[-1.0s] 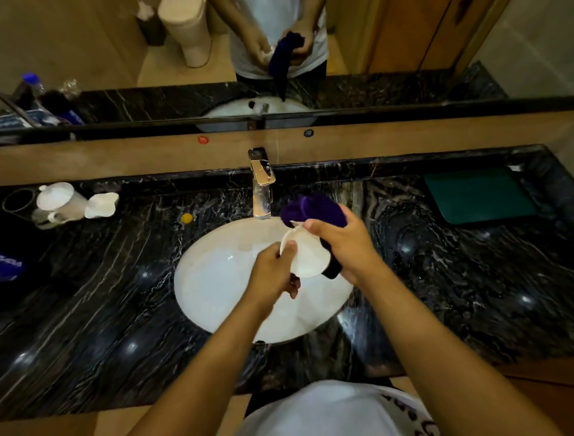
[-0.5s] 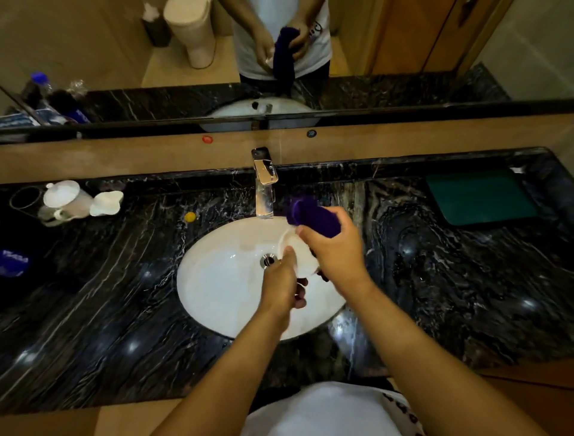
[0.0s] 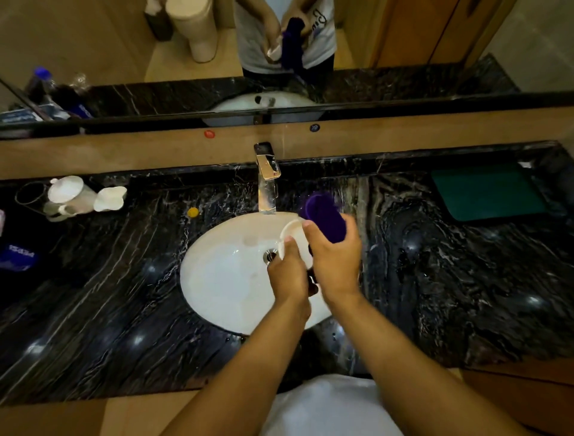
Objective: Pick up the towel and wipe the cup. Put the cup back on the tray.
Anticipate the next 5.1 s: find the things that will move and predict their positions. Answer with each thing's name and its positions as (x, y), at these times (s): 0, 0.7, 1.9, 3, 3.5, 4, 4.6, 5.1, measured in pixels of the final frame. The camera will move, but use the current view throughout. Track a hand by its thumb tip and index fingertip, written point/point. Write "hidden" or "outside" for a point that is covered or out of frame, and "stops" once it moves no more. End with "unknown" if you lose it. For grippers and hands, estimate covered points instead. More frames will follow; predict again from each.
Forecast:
small white ceramic cup: (296, 244) (276, 242) (285, 275) (473, 185) (473, 178) (488, 175) (474, 185) (465, 191)
dark purple towel: (325, 220) (316, 247) (289, 255) (553, 161) (538, 163) (560, 156) stops
left hand: (291, 240)/(306, 251) (273, 244)/(275, 243) (277, 238)/(300, 245) (475, 182)/(464, 178) (464, 178)/(466, 172) (466, 174)/(472, 170) (455, 182)/(458, 180) (444, 190)/(453, 188)
right hand: (306, 224)/(319, 217) (311, 243)/(322, 234) (284, 265)/(285, 244) (528, 180)/(535, 160) (526, 181)/(525, 173) (505, 176)/(499, 168) (490, 187)/(484, 182) (478, 191)/(471, 184)

